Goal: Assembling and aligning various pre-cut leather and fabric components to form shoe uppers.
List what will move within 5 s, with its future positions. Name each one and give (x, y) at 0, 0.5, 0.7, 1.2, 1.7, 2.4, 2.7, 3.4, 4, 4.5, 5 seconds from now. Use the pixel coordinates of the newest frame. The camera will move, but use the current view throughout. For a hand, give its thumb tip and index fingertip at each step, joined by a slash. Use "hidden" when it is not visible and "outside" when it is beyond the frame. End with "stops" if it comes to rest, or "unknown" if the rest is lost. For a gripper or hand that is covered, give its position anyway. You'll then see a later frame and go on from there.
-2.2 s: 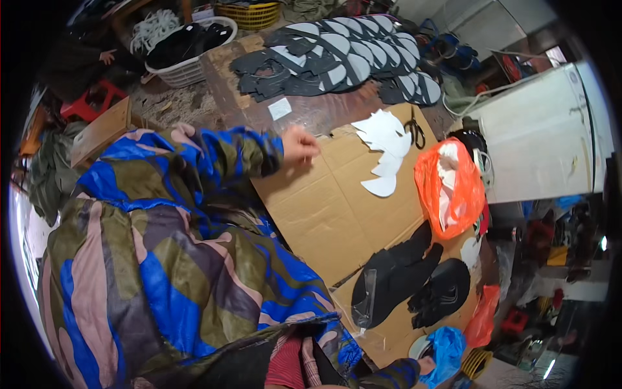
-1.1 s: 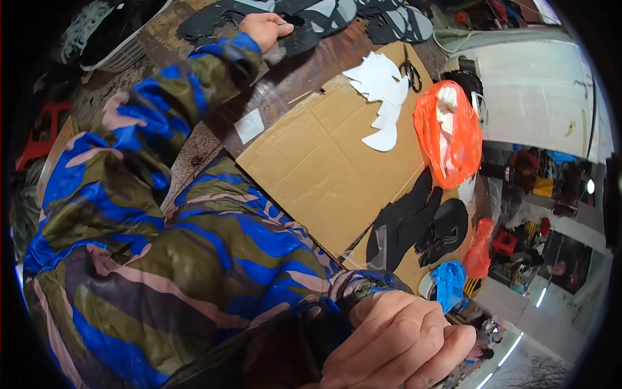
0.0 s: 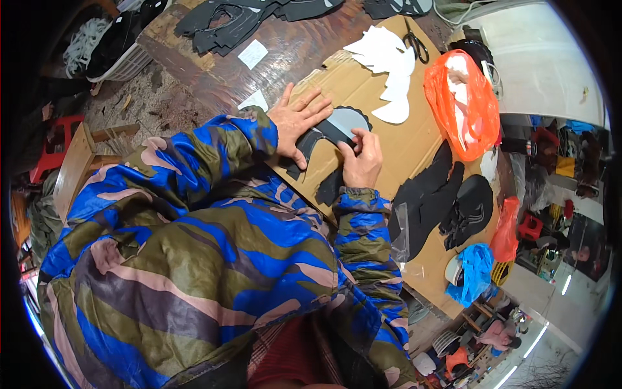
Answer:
black shoe upper with grey toe: (337, 130) (334, 126) (333, 125) (336, 129) (327, 129) (340, 131) (352, 134) stops
left hand: (298, 167)/(331, 108) (300, 169)/(332, 110) (300, 169)/(332, 109) (306, 168)/(330, 121) (264, 210)/(284, 209) (297, 186)/(339, 123) (303, 187)/(350, 128) (310, 199)/(352, 152) (266, 197)/(296, 198) (322, 190)/(344, 168) (304, 174)/(320, 171)
right hand: (340, 145)/(355, 134) (338, 144)/(343, 131) (336, 144)/(342, 131) (340, 145)/(346, 129) (340, 142)/(345, 128) (325, 142)/(344, 128) (346, 156)/(354, 137) (351, 158)/(364, 137) unknown

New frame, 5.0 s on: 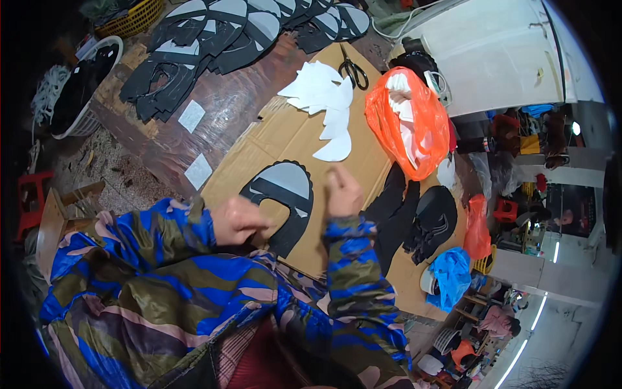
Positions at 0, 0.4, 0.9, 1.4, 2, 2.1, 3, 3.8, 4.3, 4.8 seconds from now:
white crescent toe piece: (334, 150) (335, 148) (337, 176) (311, 219) (299, 180) (298, 179) (300, 180) (293, 175) stops
clear plastic strip: (364, 262) (364, 262) (364, 262) (364, 262) (364, 262) (364, 262) hidden (368, 278) (355, 299) (359, 297)
left hand: (257, 230)/(271, 226) (286, 203)/(301, 194) (306, 172)/(321, 134) (299, 190)/(309, 218) (286, 178)/(275, 177) (286, 178)/(273, 176) (286, 180)/(264, 164) (357, 265)/(371, 262) (336, 320)/(340, 318) (364, 285)/(365, 281)
right hand: (329, 177)/(335, 169) (336, 144)/(341, 141) (342, 175)/(346, 166) (317, 206)/(316, 206) (311, 189)/(310, 202) (309, 190)/(309, 202) (304, 195)/(317, 200) (374, 281)/(378, 277) (358, 281)/(356, 287) (357, 287)/(360, 282)

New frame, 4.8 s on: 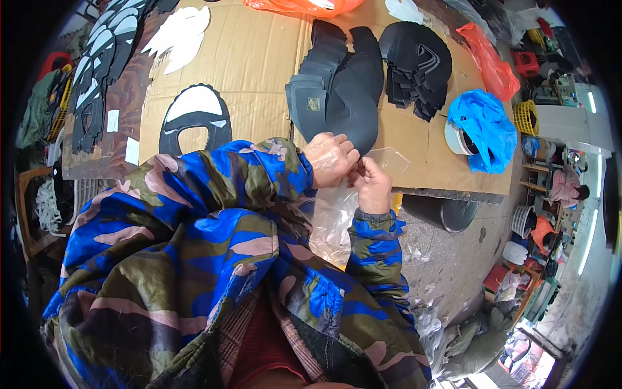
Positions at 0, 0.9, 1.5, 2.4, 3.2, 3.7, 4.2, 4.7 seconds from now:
black U-shaped leather upper: (339, 102) (333, 127) (225, 175) (196, 143) (145, 115) (193, 118) (187, 138) (201, 144)
clear plastic strip: (352, 185) hidden hidden (373, 185) stops
clear backing film: hidden hidden (274, 174) (241, 175) hidden hidden hidden hidden
left hand: (351, 167)/(346, 160) (325, 149)/(318, 155) (215, 165)/(207, 174) (192, 152)/(192, 145) (128, 114)/(125, 137) (178, 119)/(172, 139) (185, 128)/(184, 154) (149, 147)/(171, 113)
right hand: (352, 174)/(351, 167) (329, 164)/(349, 153) (285, 171)/(295, 193) (266, 181)/(276, 194) (395, 243)/(395, 247) (386, 260)/(393, 251) (211, 152)/(199, 137) (224, 158)/(216, 144)

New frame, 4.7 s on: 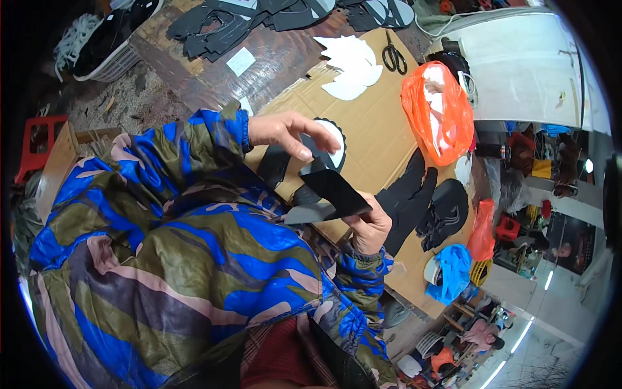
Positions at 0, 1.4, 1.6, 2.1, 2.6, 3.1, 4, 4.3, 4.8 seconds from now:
black U-shaped leather upper: (332, 191) (326, 157) (319, 150) (314, 146) (313, 148) (313, 146) (311, 143) stops
left hand: (310, 161)/(336, 149) (309, 158)/(303, 162) (298, 147)/(299, 151) (292, 146)/(288, 148) (292, 147)/(287, 151) (292, 147)/(286, 150) (275, 150)/(266, 151) (276, 151)/(266, 150) (300, 179)/(320, 160)
right hand: (342, 215)/(348, 204) (355, 162)/(348, 162) (336, 164)/(332, 165) (330, 165)/(331, 174) (329, 167)/(331, 176) (328, 165)/(329, 175) (329, 161)/(331, 170) (329, 161)/(332, 169) (324, 162)/(328, 170)

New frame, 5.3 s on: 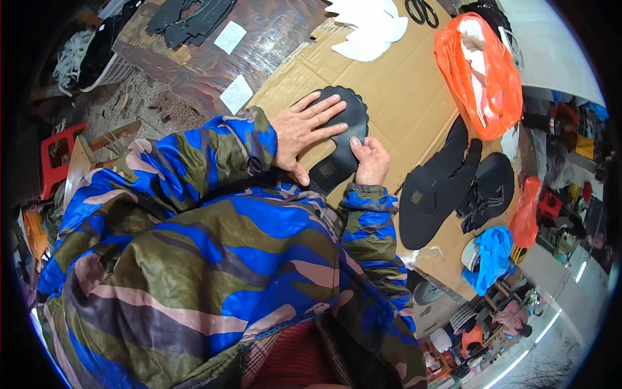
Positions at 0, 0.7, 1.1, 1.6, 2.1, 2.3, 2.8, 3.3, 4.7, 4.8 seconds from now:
black U-shaped leather upper: (342, 117) (343, 117) (344, 116) (344, 116) (344, 116) (344, 116) (344, 116) (352, 125) (353, 144) (355, 144)
left hand: (302, 183)/(346, 124) (288, 184)/(350, 151) (292, 189)/(339, 166) (320, 183)/(338, 120) (327, 181)/(341, 108) (329, 185)/(354, 122) (299, 196)/(334, 162) (312, 171)/(323, 154) (337, 194)/(334, 168) (331, 195)/(333, 169)
right hand: (353, 139)/(355, 139) (332, 169)/(348, 165) (358, 171)/(369, 171) (323, 157)/(356, 132) (319, 159)/(357, 133) (329, 158)/(363, 136) (358, 152)/(374, 132) (368, 127)/(378, 141) (333, 187)/(335, 176) (337, 182)/(339, 174)

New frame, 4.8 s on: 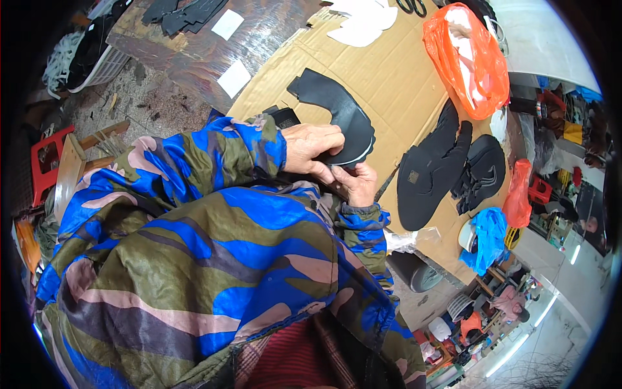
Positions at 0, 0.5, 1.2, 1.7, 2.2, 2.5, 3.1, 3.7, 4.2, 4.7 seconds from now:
black shoe upper with grey toe: (358, 160) (360, 159) (360, 156) (318, 158) (314, 157) stops
white crescent toe piece: hidden hidden hidden (348, 149) (348, 146) (335, 151) (334, 150) (339, 144) (341, 144) (336, 147)
black U-shaped leather upper: (352, 126) (352, 124) (350, 123) (342, 113) (341, 112) (339, 108) stops
left hand: (330, 177)/(331, 151) (331, 168)/(329, 148) (328, 157)/(328, 151) (325, 121)/(321, 124) (328, 123)/(318, 124) (331, 123)/(321, 125) (329, 125)/(321, 126) (333, 120)/(327, 118) (336, 119)/(329, 117) (338, 123)/(329, 120)
right hand: (335, 165)/(336, 158) (336, 165)/(338, 163) (340, 152)/(337, 162) (344, 152)/(343, 165) (348, 145)/(374, 140) (331, 139)/(358, 126) (348, 144)/(351, 137) (329, 158)/(336, 139) (336, 158)/(338, 156) (345, 144)/(352, 143)

